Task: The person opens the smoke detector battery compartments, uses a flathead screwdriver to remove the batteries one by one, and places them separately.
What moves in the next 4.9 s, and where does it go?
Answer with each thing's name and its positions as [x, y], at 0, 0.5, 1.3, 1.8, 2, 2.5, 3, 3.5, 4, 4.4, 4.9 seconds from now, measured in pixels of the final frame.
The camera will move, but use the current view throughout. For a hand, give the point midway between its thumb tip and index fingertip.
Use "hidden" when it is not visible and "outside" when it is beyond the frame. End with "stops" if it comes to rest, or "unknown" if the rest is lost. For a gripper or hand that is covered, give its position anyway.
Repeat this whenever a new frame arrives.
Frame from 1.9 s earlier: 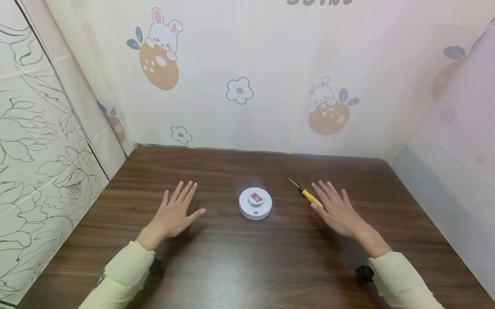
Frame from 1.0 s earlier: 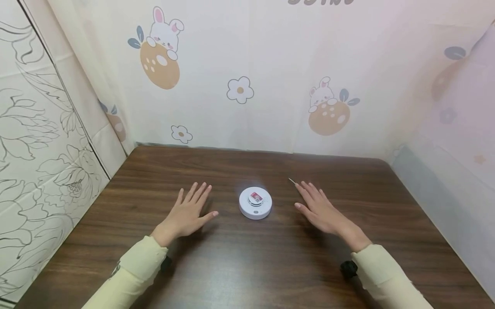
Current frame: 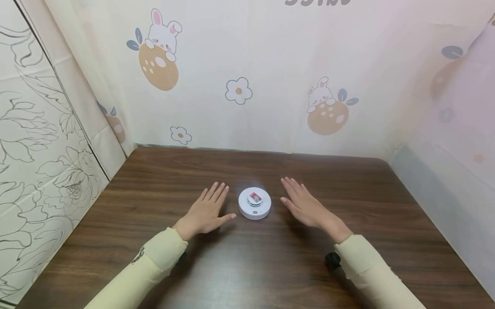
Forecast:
round white smoke detector: [254, 203] [254, 203] [255, 202] [256, 203] [256, 203] [257, 202] [258, 198] [257, 196] stops
left hand: [239, 201] [249, 202] [256, 201] [256, 202] [256, 202] [258, 201] [258, 197] [257, 193] stops
right hand: [289, 189] [276, 195] [271, 202] [271, 202] [271, 203] [273, 202] [275, 199] [276, 196] stops

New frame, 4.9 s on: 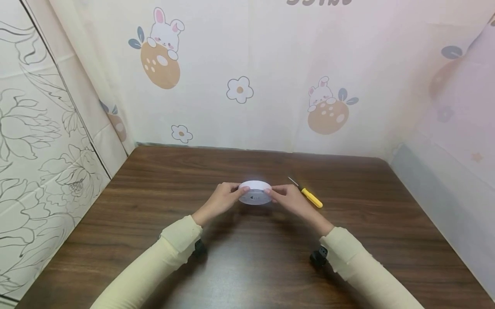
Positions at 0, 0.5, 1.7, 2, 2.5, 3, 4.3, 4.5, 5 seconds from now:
round white smoke detector: [255, 192] [256, 192] [256, 195] [256, 197] [255, 203] stops
left hand: [257, 189] [252, 187] [249, 192] [249, 195] [248, 202] [248, 206] stops
right hand: [274, 191] [275, 190] [278, 195] [278, 198] [277, 203] [277, 206] [278, 207] [278, 203] [273, 204]

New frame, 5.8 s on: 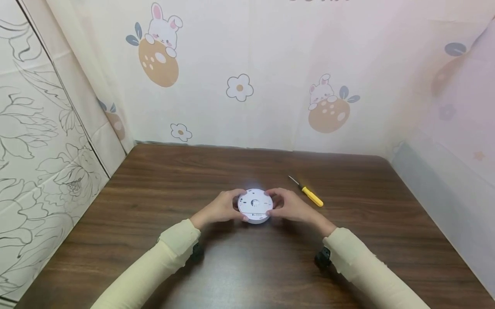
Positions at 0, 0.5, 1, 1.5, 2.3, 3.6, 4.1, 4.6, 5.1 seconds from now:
right hand: [273, 204] [274, 204] [274, 203] [274, 203] [266, 202] [265, 203] [266, 196] [268, 194] [270, 190]

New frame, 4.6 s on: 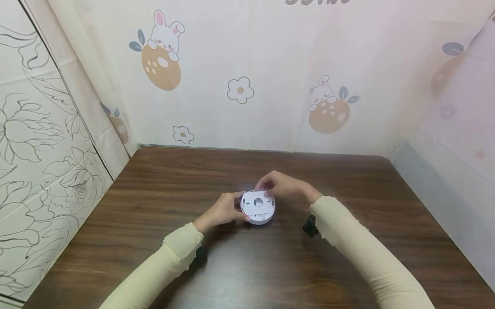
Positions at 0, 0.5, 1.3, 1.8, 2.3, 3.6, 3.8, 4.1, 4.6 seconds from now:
white battery cover plate: [258, 202] [260, 197] [262, 182] [264, 177] [265, 177] [271, 178] stops
right hand: [269, 194] [271, 191] [276, 178] [277, 173] [279, 172] [285, 174] stops

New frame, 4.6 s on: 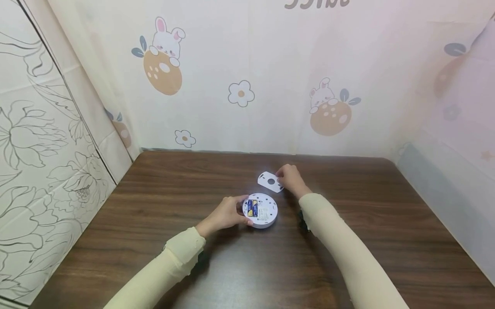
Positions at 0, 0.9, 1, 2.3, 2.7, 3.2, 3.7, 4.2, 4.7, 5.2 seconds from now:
yellow-handled screwdriver: hidden hidden hidden [307, 194] [308, 193] [308, 193] [305, 193] [300, 194] [296, 197] [293, 203]
blue and yellow battery: [250, 209] [250, 209] [250, 209] [250, 211] [250, 213] [253, 216] [257, 217] stops
left hand: [259, 210] [258, 210] [258, 210] [255, 212] [252, 215] [249, 221] [249, 206] stops
right hand: [285, 177] [290, 177] [292, 177] [317, 195] [318, 199] [318, 197] [315, 196] [309, 197] [303, 200] [302, 206]

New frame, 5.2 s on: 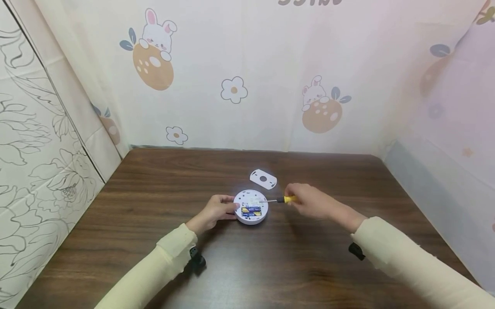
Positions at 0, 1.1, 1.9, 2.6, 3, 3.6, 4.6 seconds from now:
yellow-handled screwdriver: [287, 199] [278, 203] [285, 204] [286, 207] [287, 208] [287, 210] [284, 205]
right hand: [295, 203] [291, 204] [295, 207] [295, 210] [295, 211] [294, 214] [292, 210]

